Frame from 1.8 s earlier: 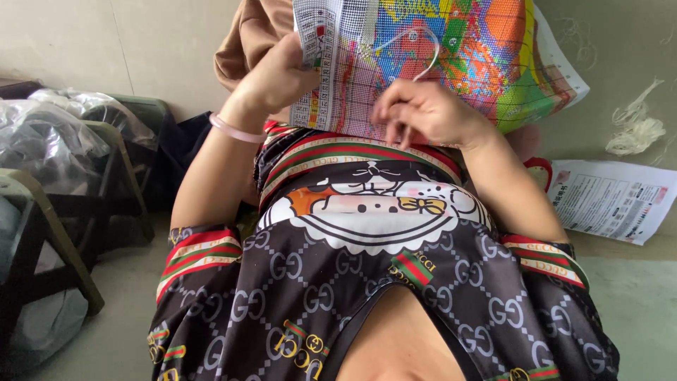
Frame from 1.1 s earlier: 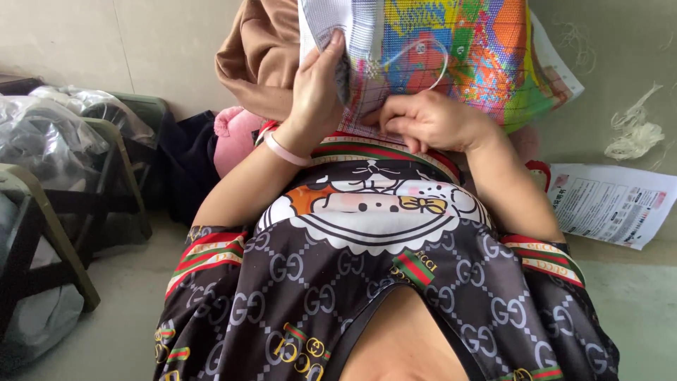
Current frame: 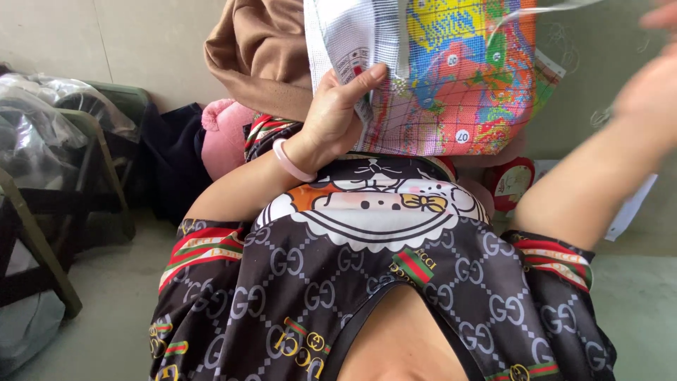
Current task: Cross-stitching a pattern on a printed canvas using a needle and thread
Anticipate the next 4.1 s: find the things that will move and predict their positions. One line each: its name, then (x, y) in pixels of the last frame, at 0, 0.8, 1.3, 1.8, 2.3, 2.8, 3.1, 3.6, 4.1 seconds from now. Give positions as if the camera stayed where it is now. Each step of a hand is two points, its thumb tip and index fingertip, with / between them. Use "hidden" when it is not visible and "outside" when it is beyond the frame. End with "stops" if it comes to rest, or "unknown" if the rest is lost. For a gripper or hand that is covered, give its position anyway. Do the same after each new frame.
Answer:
colorful printed cross-stitch canvas: (425, 74) (419, 74) (442, 74) (495, 78) (507, 89) (493, 102) (488, 94) (491, 103) (482, 104)
needle with white thread: (550, 8) (407, 76) (427, 82) (488, 87) (498, 93) (491, 100) (485, 98) (490, 103) (480, 104)
left hand: (383, 69)/(385, 54) (389, 73)/(385, 62) (408, 79)/(408, 68) (464, 77)/(464, 62) (476, 91)/(475, 74) (474, 92)/(470, 78) (468, 91)/(469, 79) (475, 97)/(472, 84) (468, 99)/(466, 84)
right hand: (591, 95)/(582, 100) (430, 82)/(411, 73) (441, 81)/(437, 80) (509, 81)/(497, 82) (514, 95)/(508, 95) (508, 103)/(501, 101) (502, 102)/(493, 100) (505, 105)/(500, 102) (499, 102)/(489, 101)

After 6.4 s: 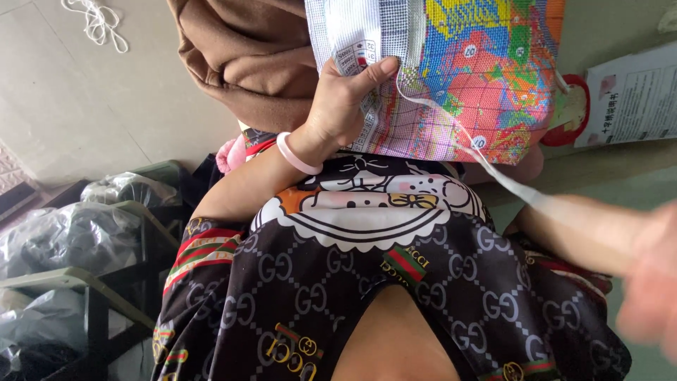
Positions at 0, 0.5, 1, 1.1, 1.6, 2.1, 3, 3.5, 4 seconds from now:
colorful printed cross-stitch canvas: (436, 74) (436, 77) (428, 77) (428, 76) (429, 76) (431, 80) (443, 62) (425, 71) (439, 77)
needle with white thread: hidden hidden (411, 64) (410, 64) (410, 67) (417, 71) (393, 76) (414, 77) (576, 39)
left hand: (394, 63)/(392, 46) (395, 63)/(393, 43) (396, 65)/(394, 48) (396, 66)/(395, 50) (396, 68)/(393, 49) (400, 72)/(396, 53) (403, 74)/(401, 59) (402, 70)/(397, 55) (401, 68)/(395, 50)

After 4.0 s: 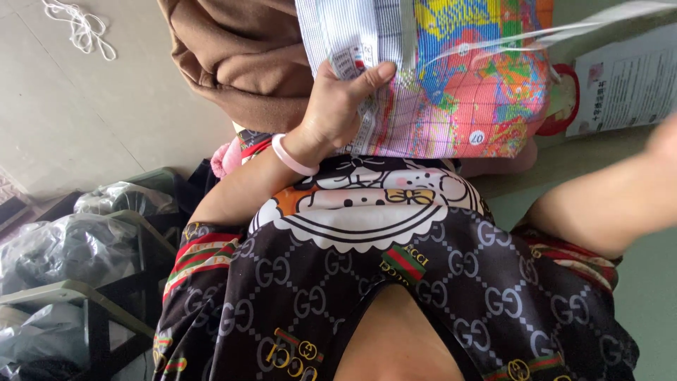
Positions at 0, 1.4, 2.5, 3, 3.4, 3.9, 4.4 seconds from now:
colorful printed cross-stitch canvas: (428, 74) (424, 76) (423, 62) (428, 75) (429, 75) (413, 64) (421, 57)
needle with white thread: (561, 32) (414, 78) (383, 74) (401, 67) (417, 60) (442, 50) (406, 71)
left hand: (391, 67)/(384, 50) (398, 76)/(391, 56) (393, 73)/(391, 53) (393, 68)/(386, 56) (379, 60)/(378, 43) (362, 66)/(357, 47) (318, 3)/(308, 16)
right hand: (654, 97)/(662, 67) (433, 69)/(422, 72) (396, 66)/(400, 76) unknown

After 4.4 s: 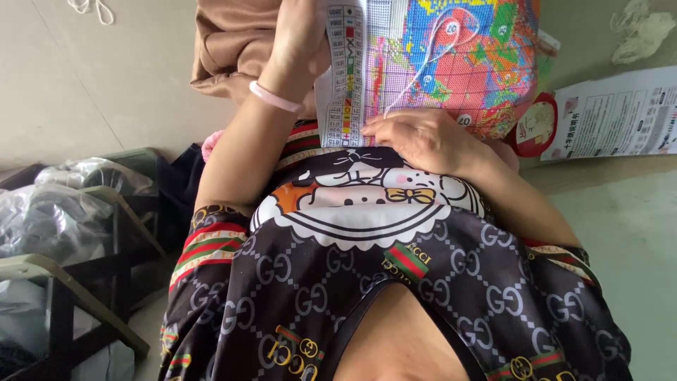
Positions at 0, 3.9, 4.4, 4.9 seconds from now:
colorful printed cross-stitch canvas: (428, 64) (415, 77) (410, 76) (405, 76)
needle with white thread: (415, 74) (504, 119) (446, 123) (411, 64)
left hand: outside/(322, 9) (377, 73)/(375, 58) (374, 92)/(353, 108) (373, 64)/(379, 51)
right hand: (378, 141)/(373, 135) (567, 141)/(563, 133) (470, 75)/(463, 72) (427, 54)/(419, 55)

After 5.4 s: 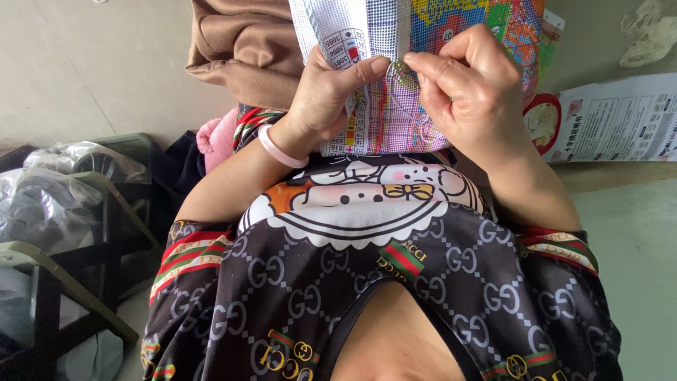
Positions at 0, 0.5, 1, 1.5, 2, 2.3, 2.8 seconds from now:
needle with white thread: (402, 61) (403, 60) (401, 63) (375, 65) (465, 12) (401, 56) (400, 58)
right hand: (427, 61)/(410, 55) (421, 48)/(414, 51) (421, 47)/(409, 54) (382, 59)/(385, 63) (533, 12)/outside (424, 47)/(409, 46) (431, 50)/(411, 49)

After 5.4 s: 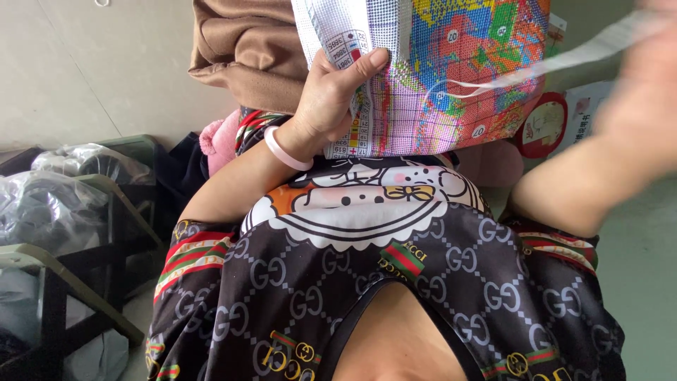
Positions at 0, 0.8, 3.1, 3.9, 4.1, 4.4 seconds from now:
needle with white thread: (550, 66) (402, 58) (449, 70) (405, 53) stops
right hand: (657, 40)/(668, 21) (432, 60)/(412, 55) (467, 77)/(471, 79) (439, 53)/(411, 45) (422, 44)/(414, 50) (426, 38)/(413, 44)

